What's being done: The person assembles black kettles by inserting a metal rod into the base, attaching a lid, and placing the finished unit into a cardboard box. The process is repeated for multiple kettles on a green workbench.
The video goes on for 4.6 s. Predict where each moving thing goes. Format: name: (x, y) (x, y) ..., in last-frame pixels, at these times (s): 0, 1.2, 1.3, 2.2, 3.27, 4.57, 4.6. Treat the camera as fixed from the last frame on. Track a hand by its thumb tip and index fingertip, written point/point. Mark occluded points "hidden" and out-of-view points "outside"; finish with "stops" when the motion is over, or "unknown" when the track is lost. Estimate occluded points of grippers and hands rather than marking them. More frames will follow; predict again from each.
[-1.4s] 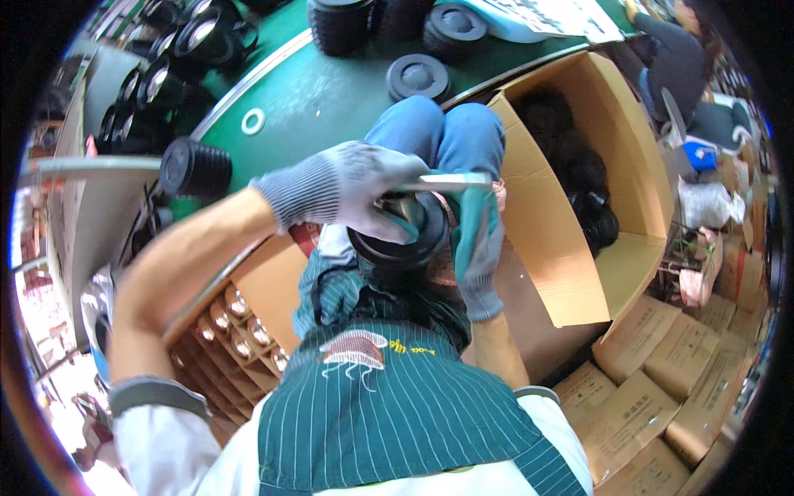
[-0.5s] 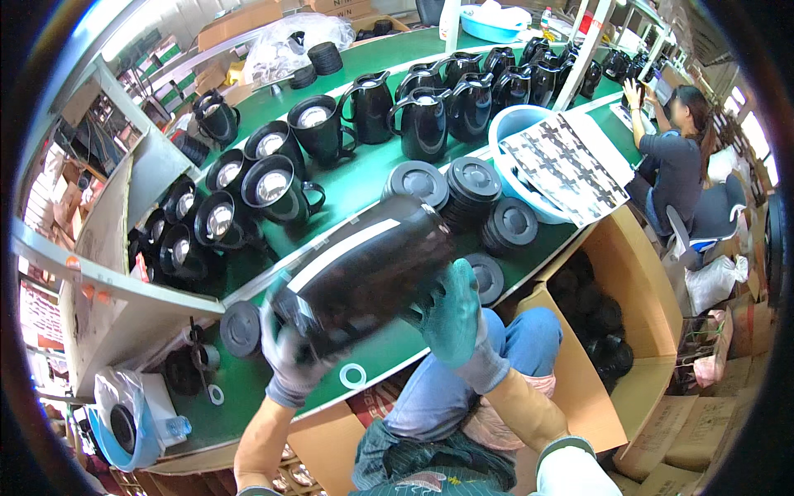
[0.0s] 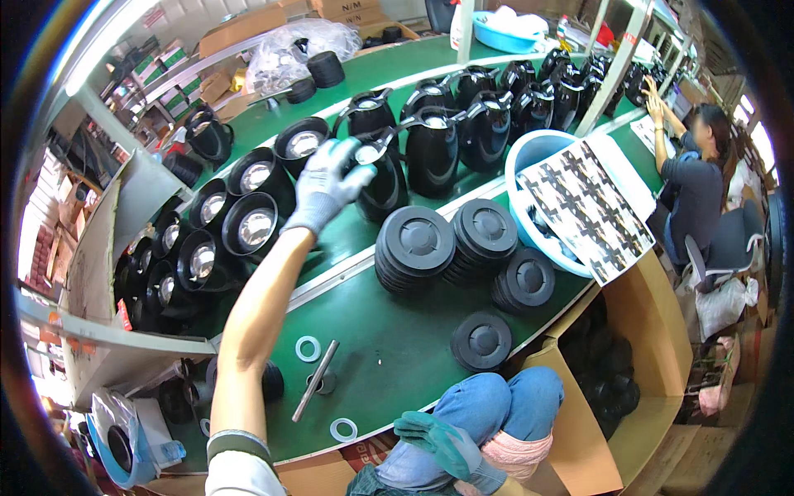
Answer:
glossy black kettle: (301, 149) (385, 386) (386, 400) (355, 392) (375, 409) (414, 440) (411, 437)
round black base lid: (481, 340) (481, 340) (481, 340) (475, 327) (475, 449) (493, 457) (492, 455)
left hand: (368, 174)/(355, 146) (279, 467)/(264, 444) (287, 429)/(277, 403) (352, 425)/(364, 412) (343, 447)/(343, 422) (339, 455)/(334, 433) (337, 454)/(333, 431)
right hand: (431, 429)/(404, 418) outside/(433, 488) outside/(448, 494) (455, 356)/(503, 293) (510, 463)/(509, 423) (478, 484)/(482, 431) (474, 484)/(478, 431)

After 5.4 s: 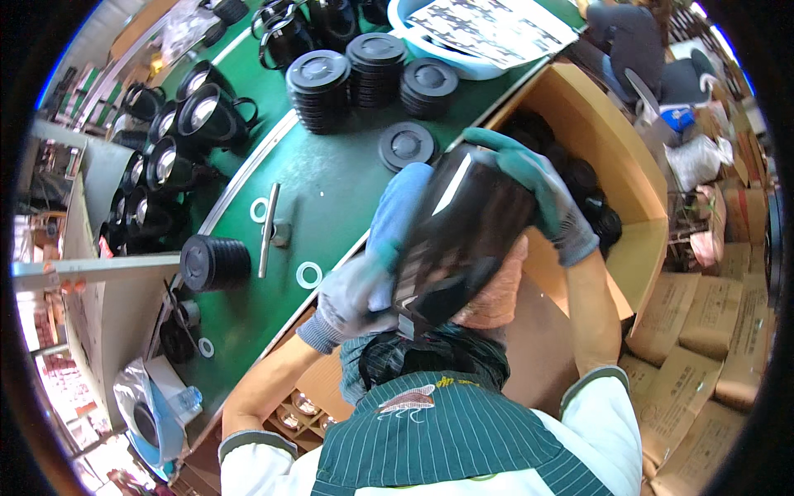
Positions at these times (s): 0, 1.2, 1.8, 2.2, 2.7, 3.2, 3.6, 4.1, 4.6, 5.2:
metal T-handle wrench: (269, 231) (437, 252) (436, 266) (431, 268) (299, 193) (289, 203) stops
glossy black kettle: (462, 236) (439, 305) (439, 305) (439, 305) (440, 297) (389, 212) (201, 30) (260, 43) (259, 51) (259, 51)
glossy black kettle: (211, 118) (211, 118) (211, 118) (211, 118) (211, 118) (211, 118) (211, 118) (211, 118) (221, 106) (264, 175)
round black base lid: (502, 167) (439, 297) (439, 297) (439, 297) (441, 285) (465, 151) hidden hidden hidden hidden
left hand: (386, 301)/(390, 263) (445, 290)/(419, 247) (446, 204)/(457, 215) (502, 206)/(496, 220) (303, 214)/(292, 206) (332, 287)/(289, 231) (204, 59)/(179, 48) (252, 48)/(245, 30) (231, 127)/(219, 107) (268, 248)/(261, 213)
right hand: (502, 172)/(472, 139) (446, 193)/(418, 183) (478, 375)/(489, 354) (390, 383)/(394, 368) (431, 339)/(443, 255) (476, 157)/(430, 141) (374, 171)/(341, 181) (386, 205)/(358, 209) (382, 201)/(355, 206) (313, 229)/(285, 187)

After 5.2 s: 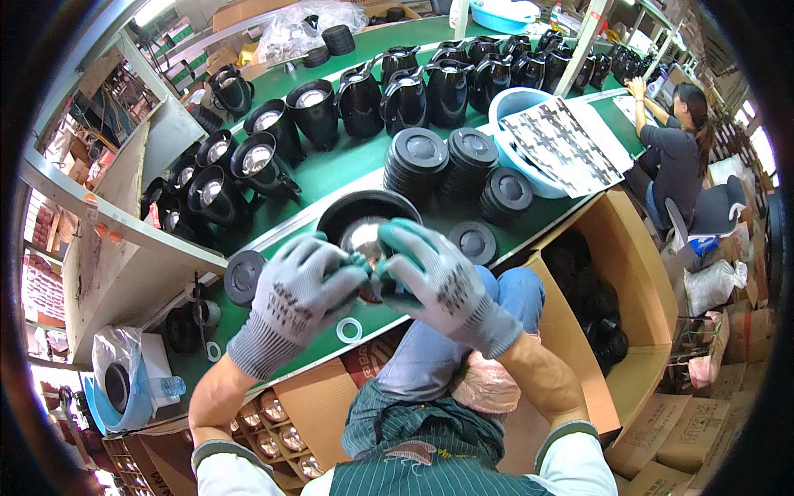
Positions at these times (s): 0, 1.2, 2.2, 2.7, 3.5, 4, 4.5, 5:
metal T-handle wrench: (356, 262) (356, 262) (356, 262) (356, 262) (356, 262) (356, 262) (359, 257) (493, 333)
glossy black kettle: (367, 242) (358, 317) (383, 330) (397, 336) (404, 338) (462, 347) (469, 371) (453, 386)
round black base lid: (471, 243) (438, 256) (462, 325) (478, 340) (486, 347) (532, 330) (479, 360) (462, 378)
left hand: (345, 305)/(355, 275) (331, 314)/(340, 301) (341, 320)/(342, 296) (367, 329)/(372, 306) (370, 331)/(370, 294) (428, 348)/(439, 315) (364, 273)/(352, 255) (475, 361)/(475, 316)
right hand: (390, 303)/(384, 261) (435, 301)/(439, 223) (452, 366)/(456, 296) (462, 399)/(479, 300) (473, 400)/(506, 292) (541, 321)/(530, 295) (492, 363)/(493, 319) (532, 306)/(496, 293)

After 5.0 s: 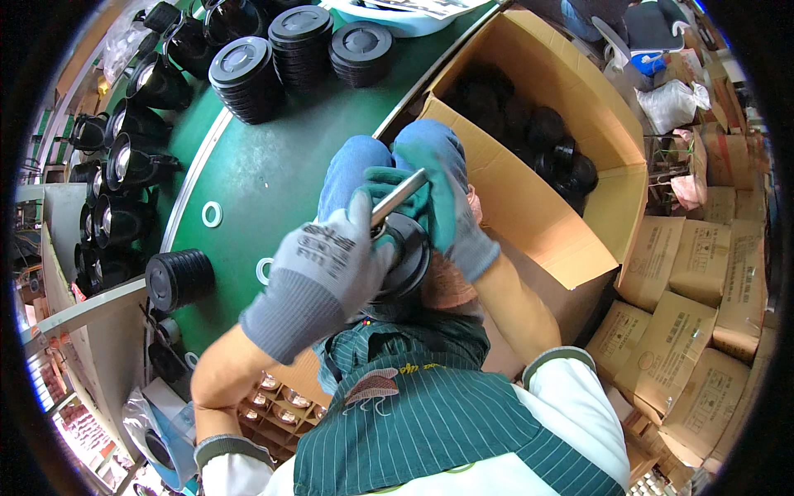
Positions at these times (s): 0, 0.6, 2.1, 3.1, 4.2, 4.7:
metal T-handle wrench: (387, 207) (387, 256) (384, 255) (376, 228) (377, 224) (387, 245)
left hand: (378, 250)/(354, 196) (368, 233)/(364, 226) (445, 216)/(424, 214) (469, 157)/(467, 149) (394, 277)/(359, 229) (386, 296)/(392, 216)
right hand: (432, 154)/(384, 157) (457, 239)/(429, 232) (385, 369)/(392, 355) (356, 350)/(371, 326) (389, 159)/(368, 151) (455, 209)/(436, 215)

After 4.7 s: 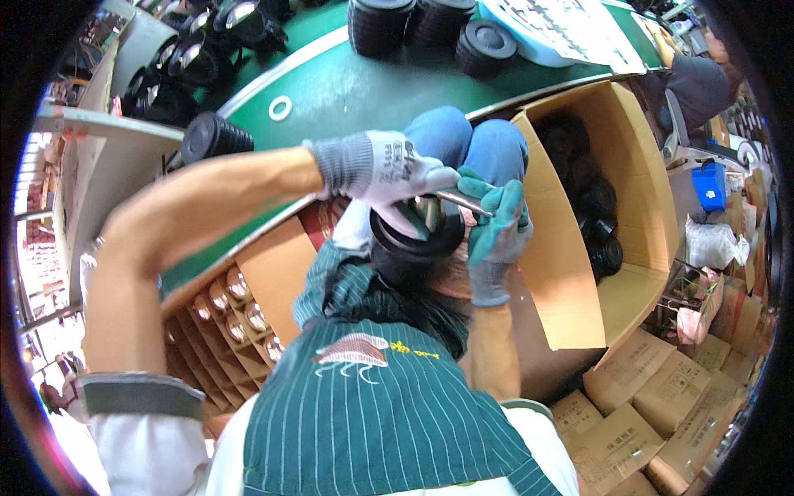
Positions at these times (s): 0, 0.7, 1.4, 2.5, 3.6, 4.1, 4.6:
metal T-handle wrench: (437, 198) (275, 134) hidden (260, 129) stops
glossy black kettle: (413, 244) (434, 233) (289, 55) outside stops
glossy black kettle: hidden hidden outside outside (300, 92) (294, 147) (284, 118)
round black base lid: (417, 226) (450, 210) hidden hidden hidden hidden hidden
round black base lid: hidden outside outside outside outside outside (327, 79)
left hand: (409, 245)/(449, 182) (284, 139)/(270, 144) (275, 100)/(241, 80) outside (294, 164)/(294, 144) (292, 170)/(303, 162) (289, 169)/(298, 162)
right hand: (505, 202)/(484, 201) (440, 257)/(465, 182) (398, 66)/(356, 75) (342, 137)/(335, 131) (344, 154)/(363, 109) (364, 25)/outside (328, 148)/(335, 45)

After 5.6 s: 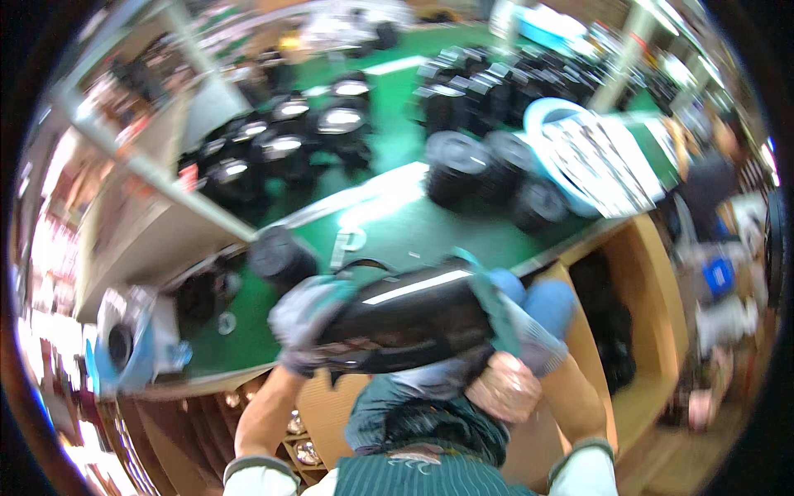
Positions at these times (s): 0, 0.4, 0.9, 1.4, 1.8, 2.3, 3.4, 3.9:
glossy black kettle: (403, 316) (372, 315) (414, 313) (437, 321) (440, 325) (435, 316) (491, 324) (502, 328)
round black base lid: (486, 304) (457, 263) (504, 279) (517, 324) (516, 328) (516, 317) (562, 325) (564, 328)
left hand: (365, 330)/(347, 287) (312, 315)/(305, 286) (350, 306)/(355, 285) (394, 296)/(396, 278) (391, 302)/(390, 280) (396, 297)/(397, 278) (435, 306)/(437, 285) (462, 331)/(461, 281)
right hand: (494, 284)/(457, 262) (459, 266)/(445, 239) (529, 261)/(487, 259) (522, 352)/(530, 279) (501, 328)/(514, 277) (497, 335)/(508, 286) (557, 360)/(560, 296) (571, 345)/(564, 315)

